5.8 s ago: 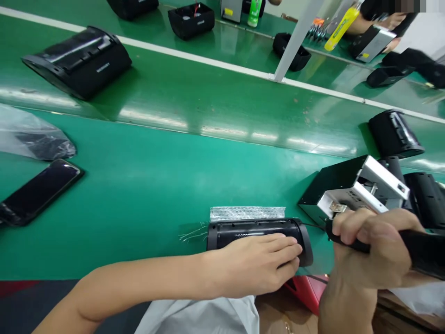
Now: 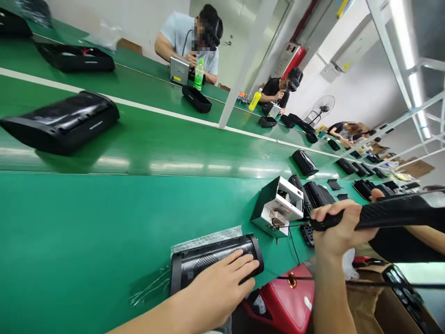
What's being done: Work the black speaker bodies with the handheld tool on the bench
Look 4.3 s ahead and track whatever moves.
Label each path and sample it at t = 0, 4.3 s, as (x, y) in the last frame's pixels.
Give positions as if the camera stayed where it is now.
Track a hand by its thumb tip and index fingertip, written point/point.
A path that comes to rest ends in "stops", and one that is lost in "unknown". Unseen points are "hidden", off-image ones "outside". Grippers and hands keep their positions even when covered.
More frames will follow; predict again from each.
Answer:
black electric screwdriver: (375, 213) (343, 270)
black speaker body: (217, 264) (213, 248)
left hand: (244, 297)/(255, 281) (227, 274)/(243, 242)
right hand: (360, 203)/(355, 202) (357, 260)/(355, 275)

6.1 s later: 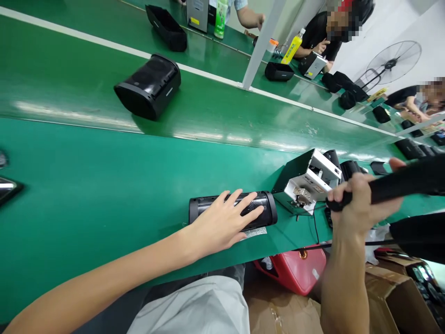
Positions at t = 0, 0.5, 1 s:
black electric screwdriver: (393, 186) (363, 212) (318, 252)

